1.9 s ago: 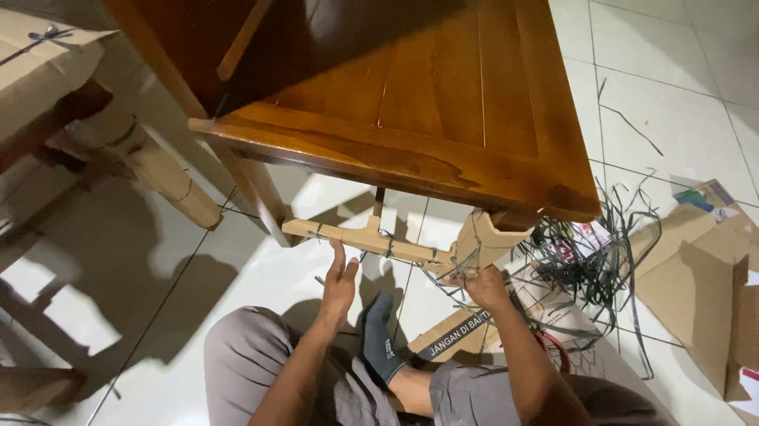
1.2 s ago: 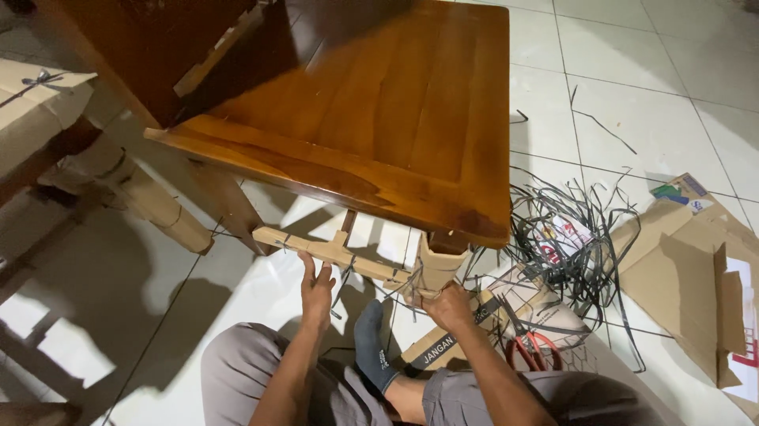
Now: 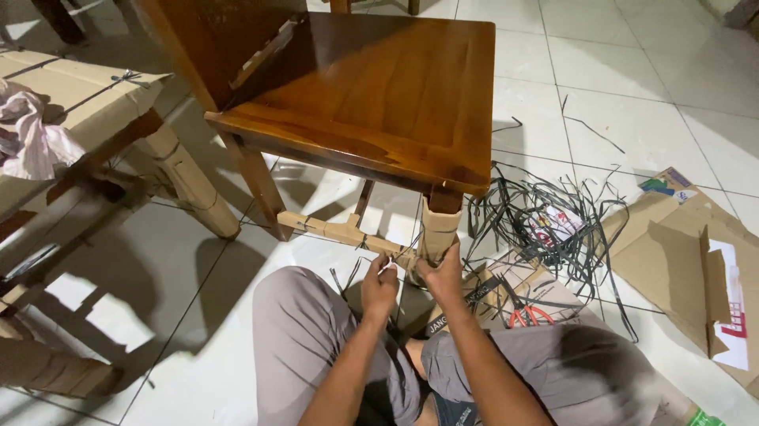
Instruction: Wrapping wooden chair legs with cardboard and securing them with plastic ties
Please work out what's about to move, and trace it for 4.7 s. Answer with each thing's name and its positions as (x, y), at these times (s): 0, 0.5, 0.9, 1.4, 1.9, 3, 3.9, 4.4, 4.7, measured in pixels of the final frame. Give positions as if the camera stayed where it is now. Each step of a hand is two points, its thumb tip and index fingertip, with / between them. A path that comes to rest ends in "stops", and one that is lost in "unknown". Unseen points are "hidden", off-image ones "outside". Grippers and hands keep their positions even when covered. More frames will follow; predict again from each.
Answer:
varnished wooden chair: (350, 101) (362, 86) (393, 73) (409, 76) (417, 73) (436, 78) stops
left hand: (393, 267)/(383, 256) (409, 269)/(399, 247) (384, 245)/(374, 234) (354, 214)/(331, 203) (370, 219)/(358, 204) (460, 277)/(462, 280) (489, 300)/(489, 307) (535, 328)/(535, 334) (557, 347)/(563, 346)
right hand: (416, 258)/(443, 232) (434, 242)/(458, 233) (484, 196)/(505, 192) (488, 180)/(512, 181) (492, 192)/(497, 205) (456, 302)/(449, 303) (432, 353)/(430, 361) (510, 364)/(516, 359) (591, 335)/(585, 338)

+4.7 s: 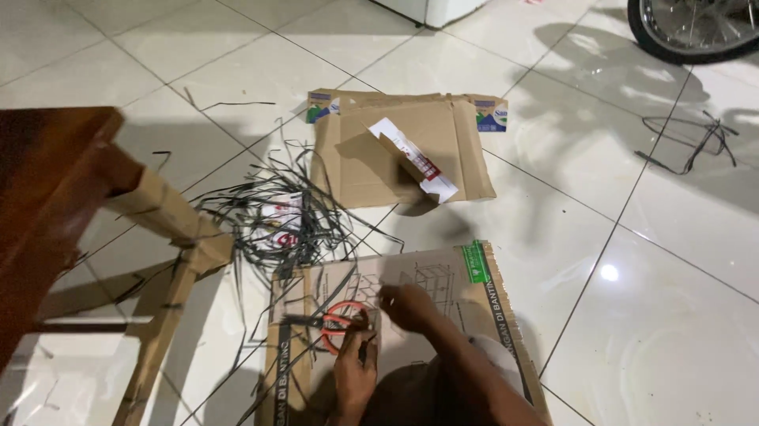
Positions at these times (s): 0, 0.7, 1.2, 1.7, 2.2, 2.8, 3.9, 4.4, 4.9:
small folded cardboard strip: (412, 160) (412, 160) (369, 177) (274, 306) (273, 378) outside (95, 424) outside outside
left hand: (372, 342)/(374, 335) (404, 270)/(401, 269) (402, 265)/(403, 261) (286, 323)/(268, 299) (267, 413)/(275, 388) outside outside outside outside
right hand: (380, 300)/(381, 302) (426, 219)/(422, 211) (413, 216)/(406, 213) (361, 330)/(357, 350) outside/(264, 382) outside outside outside outside

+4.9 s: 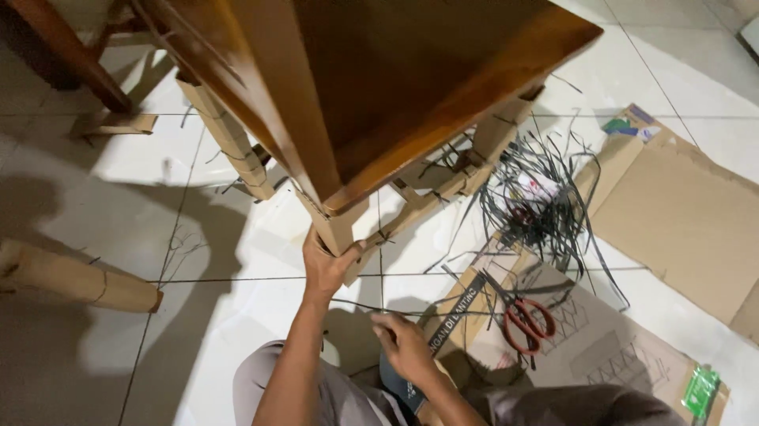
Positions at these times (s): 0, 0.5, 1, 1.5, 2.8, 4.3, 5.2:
left hand: (362, 242)/(340, 221) (361, 241)/(340, 225) (368, 247)/(339, 216) (366, 247)/(336, 223) (306, 219)/(327, 201) (300, 226)/(322, 220) (297, 236)/(330, 228)
right hand: (377, 328)/(372, 315) (401, 335)/(394, 327) (424, 341)/(431, 344) (449, 328)/(455, 325) (384, 229)/(379, 230) outside (438, 261)/(437, 258)

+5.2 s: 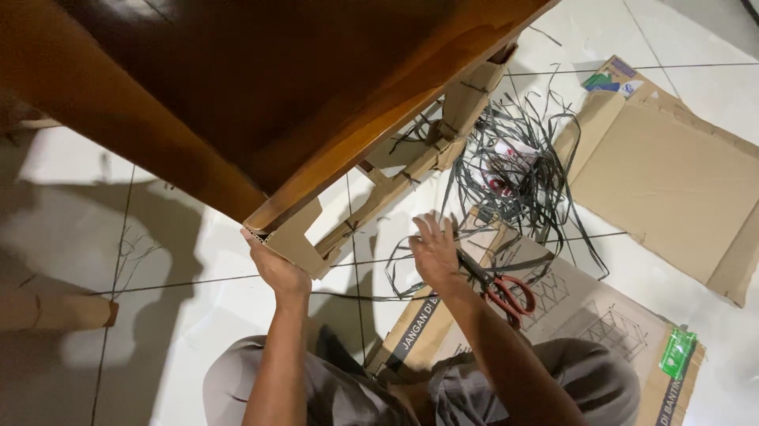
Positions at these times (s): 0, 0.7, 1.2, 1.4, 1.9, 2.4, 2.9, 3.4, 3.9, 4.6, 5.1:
small folded cardboard strip: (294, 239) (289, 237) (287, 236) (279, 234) (275, 241) (278, 238) (288, 235) (281, 236) (293, 236) (280, 231) (287, 225)
black plastic tie: hidden hidden (354, 277) (375, 265) (327, 266) (350, 268) (426, 274) (497, 252) (368, 249) (300, 265) (296, 262)
left hand: (244, 242)/(283, 228) (244, 232)/(286, 218) (243, 225)/(289, 211) (240, 224)/(287, 212) (239, 226)/(287, 215) (233, 224)/(285, 218) (247, 235)/(283, 212) (253, 235)/(271, 215) (266, 221)/(283, 205) (267, 209)/(282, 198) (276, 213)/(286, 204)
right hand: (412, 245)/(411, 242) (390, 318)/(382, 308) (347, 306)/(353, 315) (379, 283)/(375, 280) (341, 285)/(333, 277) (359, 277)/(356, 256) (420, 275)/(414, 263) (485, 259)/(491, 254) (367, 257)/(374, 235) (317, 248)/(301, 256) (313, 249)/(303, 257)

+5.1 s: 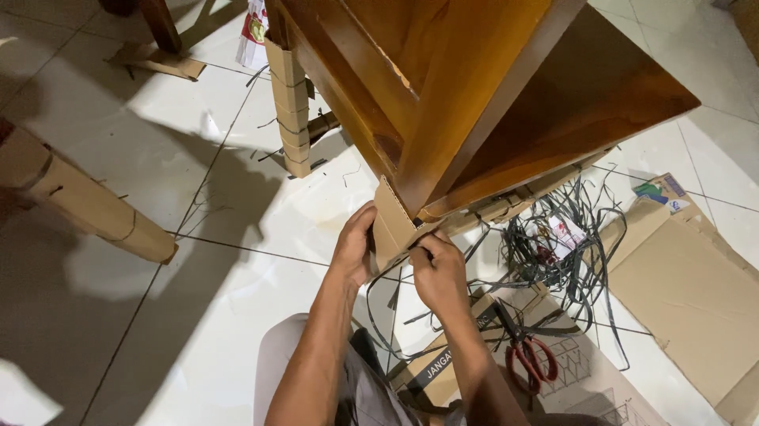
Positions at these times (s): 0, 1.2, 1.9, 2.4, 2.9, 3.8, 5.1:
left hand: (382, 212)/(392, 207) (378, 248)/(377, 241) (401, 251)/(393, 247) (392, 254)/(392, 246) (394, 255)/(399, 255) (401, 256)/(401, 259) (398, 251)/(404, 254)
right hand: (417, 253)/(405, 258) (416, 278)/(411, 283) (415, 269)/(418, 265) (418, 262)/(418, 254) (433, 269)/(428, 271) (422, 300)/(417, 290) (415, 265)/(413, 259)

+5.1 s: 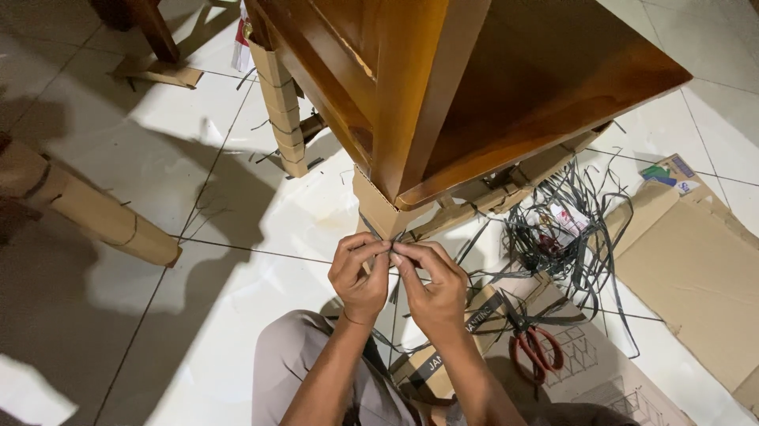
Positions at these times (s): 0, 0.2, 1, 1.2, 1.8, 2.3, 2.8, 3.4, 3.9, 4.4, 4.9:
left hand: (383, 241)/(387, 242) (380, 244)/(383, 245) (378, 244)/(379, 251) (364, 237)/(372, 246) (365, 232)/(366, 246) (363, 227)/(366, 242) (367, 237)/(377, 251) (368, 230)/(376, 244) (368, 231)/(372, 245) (370, 228)/(369, 245) (372, 239)/(373, 256)
right hand: (396, 253)/(394, 247) (398, 253)/(392, 248) (403, 247)/(398, 241) (407, 248)/(403, 239) (397, 257)/(394, 251) (414, 262)/(398, 267) (417, 258)/(404, 256) (400, 255)/(392, 253) (411, 261)/(404, 262) (408, 260)/(398, 268) (411, 248)/(404, 260)

